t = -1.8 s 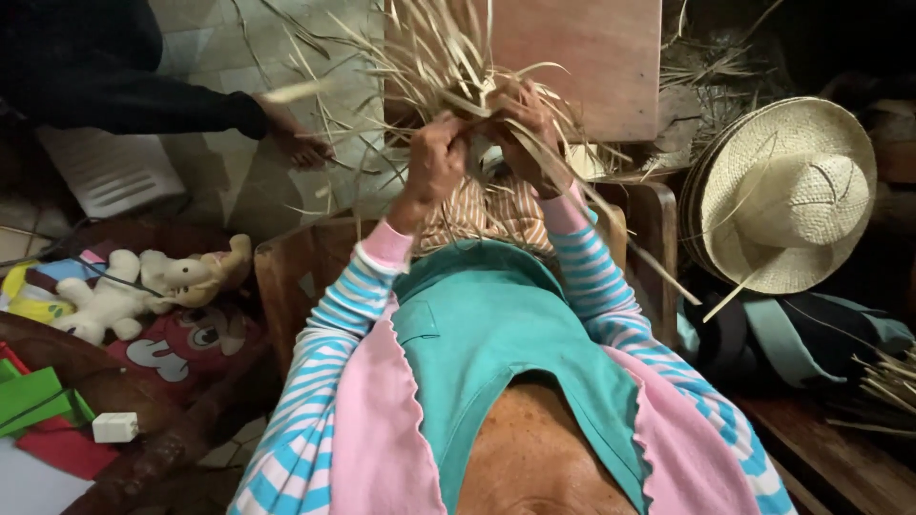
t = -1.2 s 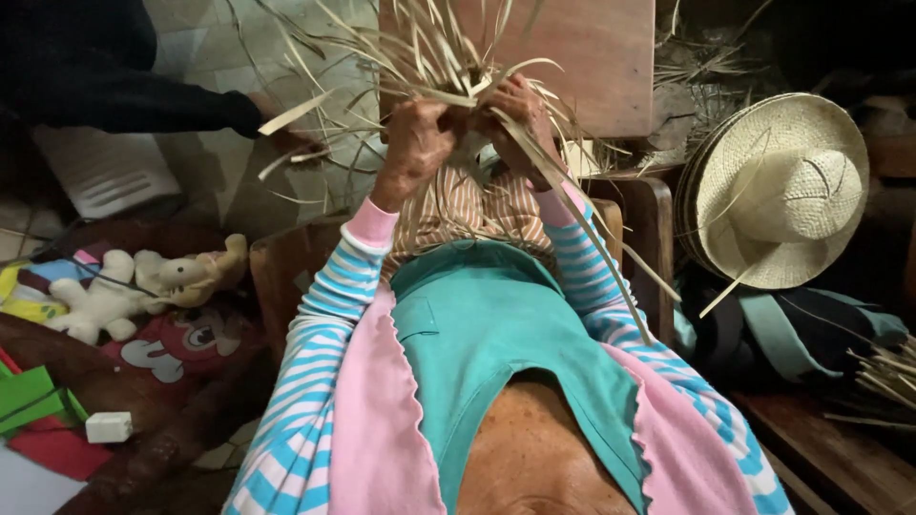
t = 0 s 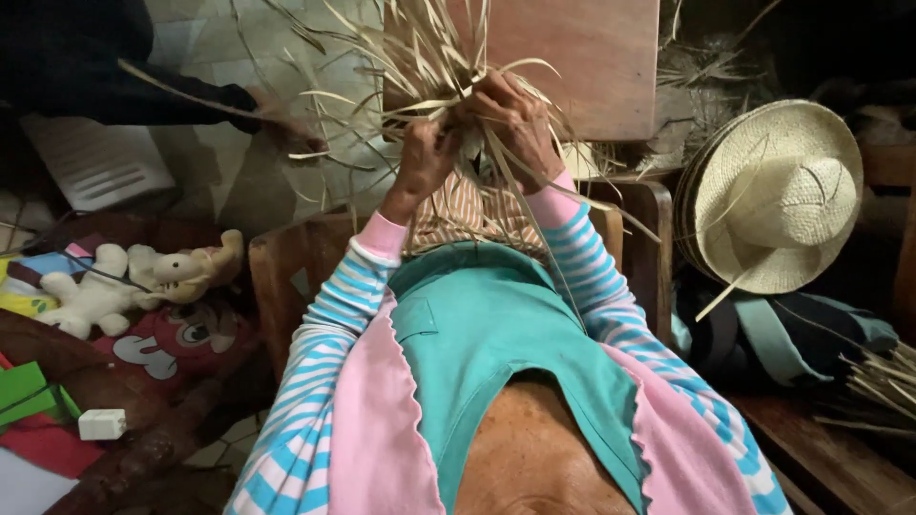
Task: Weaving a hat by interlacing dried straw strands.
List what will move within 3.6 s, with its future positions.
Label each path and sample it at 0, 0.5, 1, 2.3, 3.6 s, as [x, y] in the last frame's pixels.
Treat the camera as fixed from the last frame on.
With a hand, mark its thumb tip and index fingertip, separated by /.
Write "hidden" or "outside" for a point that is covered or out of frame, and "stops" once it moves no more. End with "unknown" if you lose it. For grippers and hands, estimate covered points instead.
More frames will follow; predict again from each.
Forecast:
left hand: [463, 125]/[463, 123] [454, 135]/[464, 127] [466, 128]/[467, 133] [439, 140]/[454, 125] [455, 124]/[449, 125]
right hand: [470, 104]/[475, 104] [466, 116]/[469, 114] [471, 135]/[473, 132] [460, 114]/[456, 105] [473, 111]/[469, 102]

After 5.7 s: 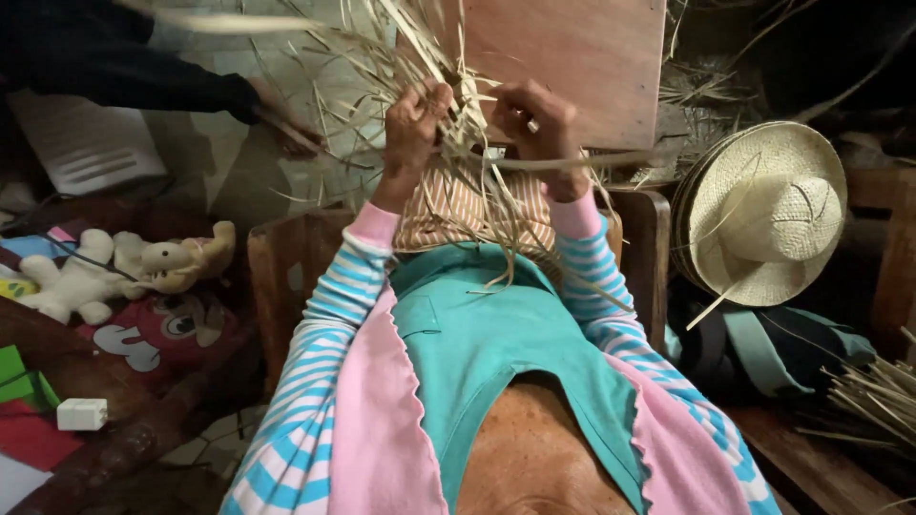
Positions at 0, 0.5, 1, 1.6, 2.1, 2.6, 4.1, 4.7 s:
left hand: [448, 92]/[443, 82] [428, 143]/[419, 141] [428, 140]/[426, 132] [447, 120]/[441, 136] [453, 123]/[461, 123] [457, 123]/[442, 139] [457, 129]/[440, 148] [467, 133]/[475, 116]
right hand: [498, 105]/[496, 110] [471, 136]/[469, 129] [470, 141]/[475, 124] [459, 124]/[461, 122] [470, 111]/[472, 106] [454, 126]/[454, 107] [459, 157]/[465, 144] [472, 117]/[479, 108]

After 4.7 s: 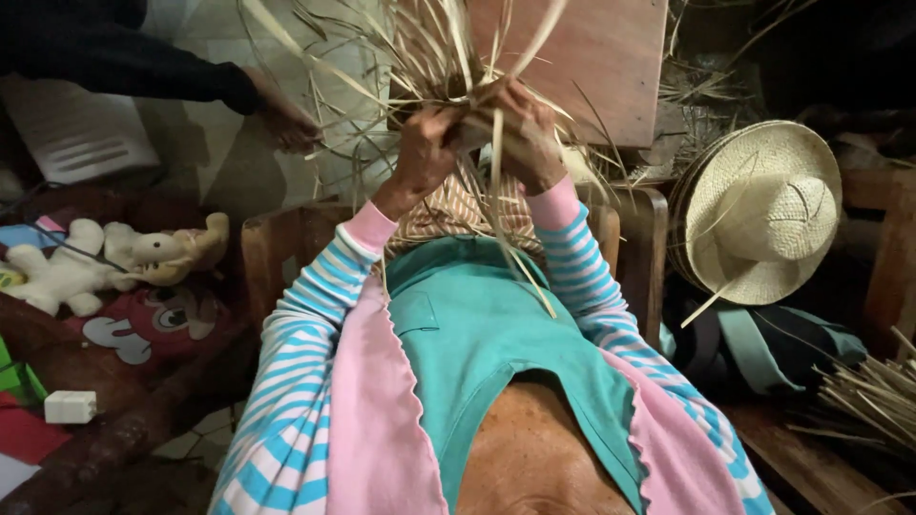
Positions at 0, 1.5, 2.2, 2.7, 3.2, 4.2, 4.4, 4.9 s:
partly woven straw hat with loose strands: [464, 97] [448, 103] [451, 102] [453, 103] [458, 102] [434, 106] [433, 105] [445, 95]
left hand: [466, 127]/[474, 109] [461, 133]/[461, 142] [448, 122]/[454, 125] [455, 130]/[454, 133] [464, 128]/[457, 144] [455, 127]/[453, 129] [452, 134]/[459, 129] [457, 111]/[451, 123]
right hand: [471, 111]/[479, 101] [471, 147]/[466, 151] [470, 139]/[469, 139] [469, 128]/[482, 132] [446, 181]/[466, 167] [439, 131]/[439, 121] [443, 140]/[433, 123] [477, 131]/[478, 136]

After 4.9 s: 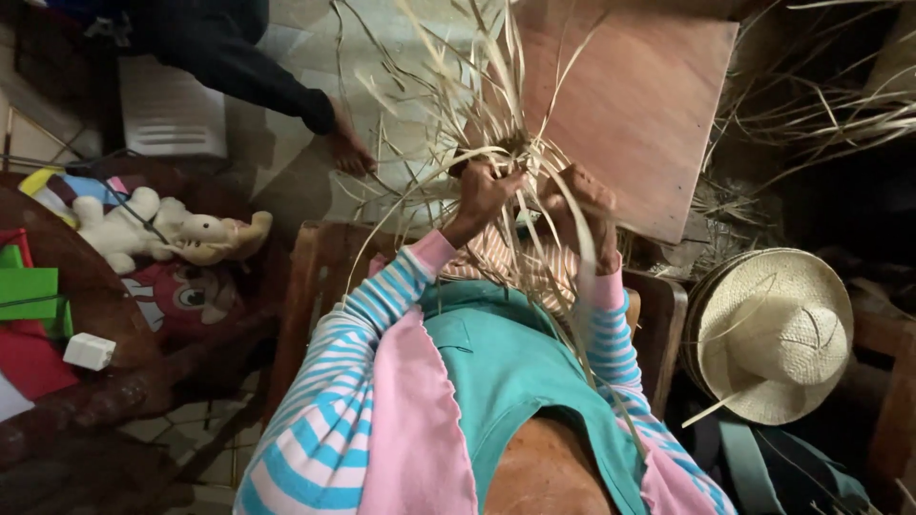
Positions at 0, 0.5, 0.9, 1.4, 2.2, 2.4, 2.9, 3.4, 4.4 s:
partly woven straw hat with loose strands: [518, 160] [517, 165] [563, 146] [555, 141] [553, 141] [551, 141] [535, 149] [533, 150] [546, 149]
left hand: [520, 175]/[512, 184] [526, 179]/[510, 178] [578, 169]/[561, 165] [560, 167]/[541, 168] [539, 163]/[527, 177] [545, 162]/[541, 169] [519, 178]/[532, 163] [516, 173]/[531, 150] [535, 172]/[530, 176]
right hand: [545, 194]/[542, 199] [466, 252]/[463, 237] [484, 227]/[483, 225] [579, 181]/[572, 174] [550, 168]/[553, 165] [559, 160]/[588, 125] [540, 159]/[538, 154] [551, 190]/[539, 164] [548, 188]/[546, 187]

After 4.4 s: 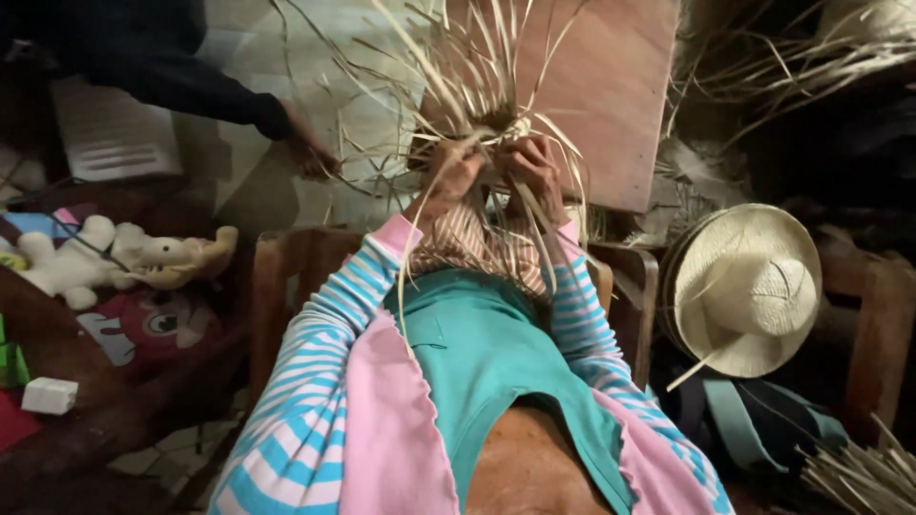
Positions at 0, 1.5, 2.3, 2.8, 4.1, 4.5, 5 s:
right hand: [500, 172]/[498, 172] [500, 148]/[498, 144] [513, 175]/[514, 180] [487, 157]/[488, 147] [598, 136]/[567, 143] [502, 151]/[496, 141] [522, 172]/[531, 162]

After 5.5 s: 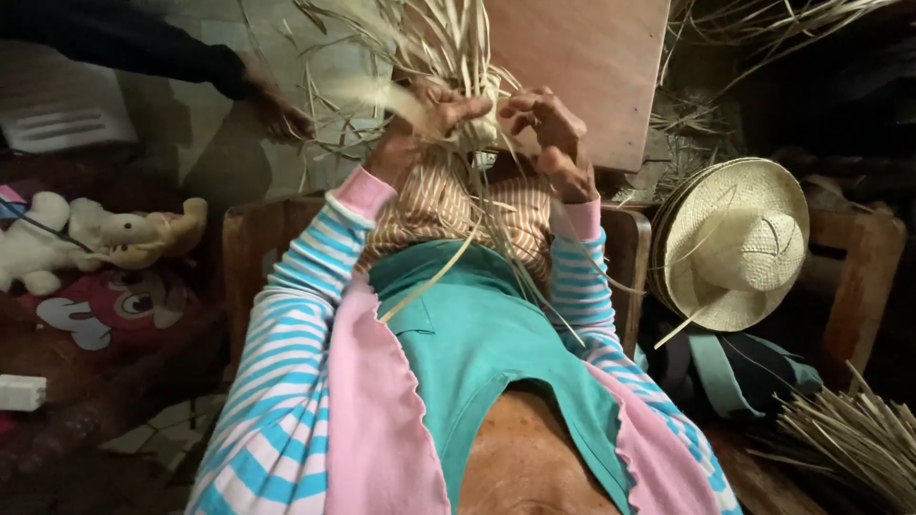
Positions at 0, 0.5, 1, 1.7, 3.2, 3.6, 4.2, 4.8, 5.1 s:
left hand: [476, 102]/[468, 97] [454, 116]/[451, 121] [465, 118]/[461, 130] [462, 135]/[465, 135] [478, 134]/[484, 130] [464, 133]/[473, 130] [490, 145]/[484, 142] [477, 126]/[475, 125] [478, 133]/[478, 139]
right hand: [544, 150]/[511, 108] [496, 126]/[506, 109] [489, 137]/[494, 116] [475, 124]/[473, 119] [479, 116]/[487, 115] [489, 119]/[491, 124] [479, 129]/[489, 122] [485, 143]/[494, 136] [496, 133]/[498, 136]

